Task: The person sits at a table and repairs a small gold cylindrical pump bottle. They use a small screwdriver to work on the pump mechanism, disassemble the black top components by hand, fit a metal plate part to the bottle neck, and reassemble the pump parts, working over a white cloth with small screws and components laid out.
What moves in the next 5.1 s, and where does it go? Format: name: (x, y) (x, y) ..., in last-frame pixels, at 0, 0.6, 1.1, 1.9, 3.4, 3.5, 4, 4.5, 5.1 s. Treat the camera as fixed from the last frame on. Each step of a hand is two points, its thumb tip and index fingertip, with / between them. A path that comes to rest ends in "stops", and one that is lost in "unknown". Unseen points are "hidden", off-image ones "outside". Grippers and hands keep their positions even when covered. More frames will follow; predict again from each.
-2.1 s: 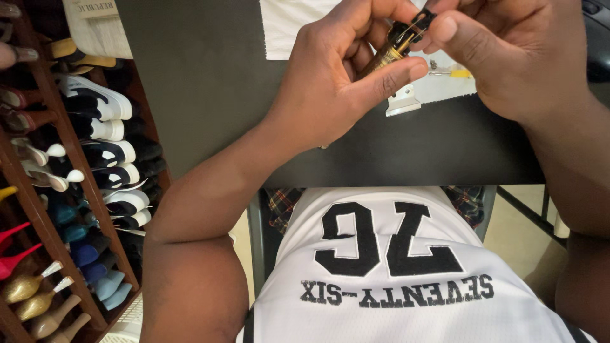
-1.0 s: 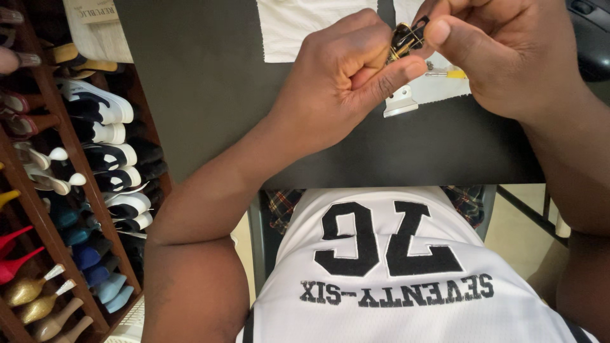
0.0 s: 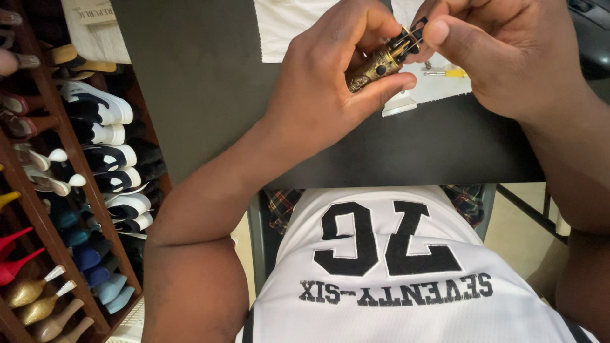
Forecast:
gold cylindrical device with black top: (380, 64) (381, 61) (383, 55) (381, 49) (382, 51) (382, 51) (377, 52) (365, 54) (339, 53)
left hand: (415, 81)/(386, 34) (411, 75)/(393, 40) (410, 70)/(389, 32) (406, 58)/(395, 17) (423, 60)/(409, 19) (421, 59)/(403, 25) (412, 61)/(403, 20) (405, 58)/(395, 16) (381, 59)/(369, 17)
right hand: (437, 27)/(431, 46) (430, 23)/(424, 36) (435, 24)/(427, 43) (442, 19)/(420, 38) (434, 25)/(425, 44) (433, 25)/(423, 47) (437, 24)/(426, 44) (487, 11)/(496, 12) (492, 17)/(517, 8)

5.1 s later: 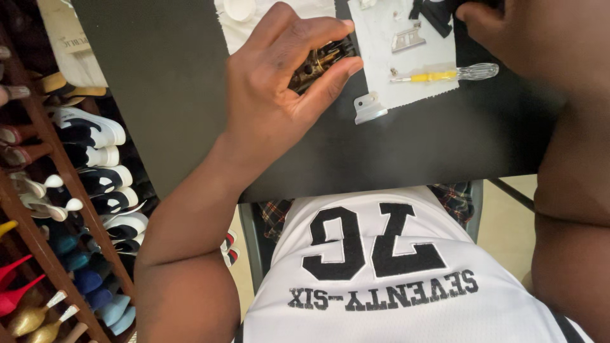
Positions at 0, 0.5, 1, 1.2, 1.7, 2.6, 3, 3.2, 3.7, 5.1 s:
gold cylindrical device with black top: (316, 63) (317, 64) (321, 66) (325, 69) (336, 79) (309, 63) (315, 68) (314, 68) (317, 69) (327, 73)
small black plastic insert: (416, 10) (414, 9) (412, 18) (399, 34) (404, 61) hidden hidden hidden hidden hidden
left hand: (357, 65)/(341, 27) (358, 63)/(338, 32) (365, 68)/(348, 35) (373, 74)/(356, 42) (383, 88)/(366, 50) (356, 63)/(336, 35) (363, 70)/(344, 39) (362, 68)/(346, 39) (362, 71)/(344, 41) (370, 80)/(356, 42)
right hand: (467, 15)/(490, 5) (423, 25)/(459, 7) (424, 31)/(435, 26) (413, 59)/(432, 48) (409, 66)/(428, 41) (470, 5)/(460, 11) (461, 3)/(458, 9) (463, 2)/(469, 7) (446, 11)/(472, 6) (409, 55)/(404, 35)

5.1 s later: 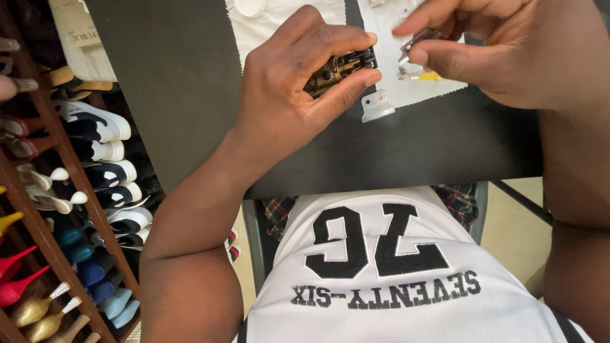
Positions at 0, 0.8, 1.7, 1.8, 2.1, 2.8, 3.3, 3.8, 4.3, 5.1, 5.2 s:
gold cylindrical device with black top: (334, 72) (347, 80) (347, 81) (346, 80) (345, 76) (340, 62) (345, 62) (353, 59) (361, 52) (369, 55) (368, 55)
slotted silver metal blade plate: (414, 45) (410, 55) (397, 56) (394, 53) (393, 49) (390, 31) (385, 35) (384, 32) (386, 33) (397, 26) (397, 27)
left hand: (377, 81)/(364, 42) (387, 89)/(376, 52) (380, 89)/(371, 52) (380, 87)/(371, 51) (378, 83)/(372, 45) (379, 64)/(368, 23) (373, 60)/(365, 24) (371, 63)/(372, 17) (375, 64)/(374, 15) (381, 62)/(374, 15) (382, 63)/(374, 14)
right hand: (416, 56)/(412, 36) (415, 65)/(408, 35) (410, 56)/(401, 35) (406, 51)/(404, 38) (411, 45)/(416, 43) (407, 37)/(403, 29) (405, 38)/(396, 35) (397, 46)/(400, 31) (399, 41)/(402, 23) (401, 39)/(410, 23) (403, 40)/(413, 23)

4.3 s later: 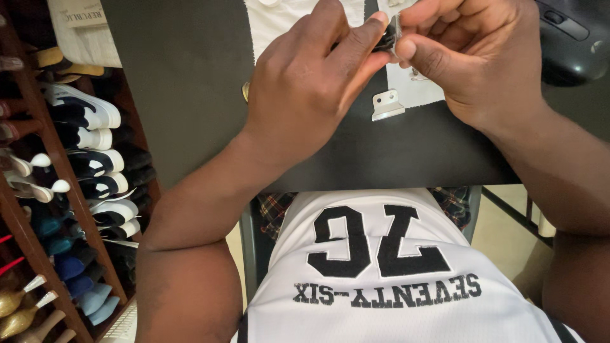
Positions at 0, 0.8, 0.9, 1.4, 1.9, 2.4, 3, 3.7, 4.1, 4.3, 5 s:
gold cylindrical device with black top: (367, 52) (375, 56) (374, 57) (371, 60) (374, 55) (376, 57) (360, 64) (316, 50) (317, 59) (323, 63) (318, 100)
slotted silver metal blade plate: (396, 34) (407, 30) (407, 30) (406, 37) (411, 39) (413, 41) (398, 45) (358, 31) (354, 41) (362, 44) (368, 44)
left hand: (380, 66)/(383, 17) (386, 65)/(383, 17) (386, 66)/(383, 16) (392, 66)/(386, 19) (389, 68)/(392, 15) (399, 68)/(398, 22) (384, 72)/(378, 32) (356, 58)/(337, 32) (348, 77)/(342, 51) (360, 78)/(355, 51) (359, 69)/(360, 56)
right hand: (405, 45)/(409, 27) (406, 44)/(416, 28) (407, 44)/(418, 29) (408, 51)/(417, 32) (412, 52)/(425, 27) (414, 52)/(425, 35) (439, 25)/(433, 25) (499, 5)/(505, 23) (474, 6)/(480, 18) unknown

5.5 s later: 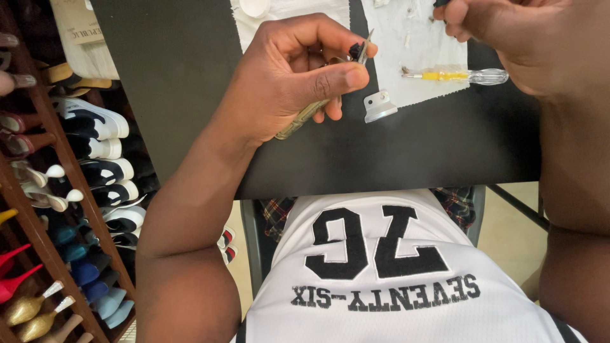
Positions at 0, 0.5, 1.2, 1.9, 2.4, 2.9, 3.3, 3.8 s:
gold cylindrical device with black top: (316, 102) (314, 104) (312, 106) (341, 67) (351, 57) (352, 59) (334, 68) (317, 110)
small black plastic insert: (440, 3) (430, 15) (404, 54) (400, 39) (408, 28) (399, 32) (398, 40) (387, 62)
slotted silver metal blade plate: (366, 48) (362, 53) (356, 53) (380, 42) (386, 37) (386, 40) (376, 48) (359, 68)
left hand: (357, 73)/(360, 58) (350, 75)/(355, 59) (343, 77)/(350, 60) (374, 68)/(362, 24) (378, 61)/(368, 15) (377, 63)/(369, 17) (370, 80)/(365, 50) (344, 85)/(356, 73)
right hand: (460, 8)/(456, 28) (451, 15)/(442, 22) (408, 68)/(419, 42) (415, 52)/(421, 39) (428, 34)/(425, 30) (421, 36)/(408, 24) (413, 45)/(405, 27) (403, 67)/(399, 32)

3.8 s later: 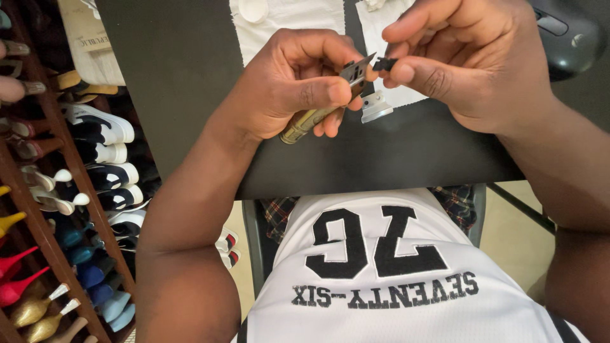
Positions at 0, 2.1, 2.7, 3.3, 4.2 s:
gold cylindrical device with black top: (316, 112) (269, 21) (323, 39) (334, 75) (339, 89)
small black plastic insert: (384, 65) hidden (384, 98) (380, 109) (382, 105)
slotted silver metal blade plate: (357, 71) hidden (348, 24) (373, 61) (375, 90)
left hand: (342, 88)/(355, 75) (315, 31)/(288, 8) (339, 49)/(327, 18) (366, 86)/(353, 59) (370, 107)/(366, 91)
right hand: (400, 69)/(396, 35) (483, 6)/(485, 11) (401, 103)/(393, 86) (393, 117)/(388, 103) (405, 107)/(395, 94)

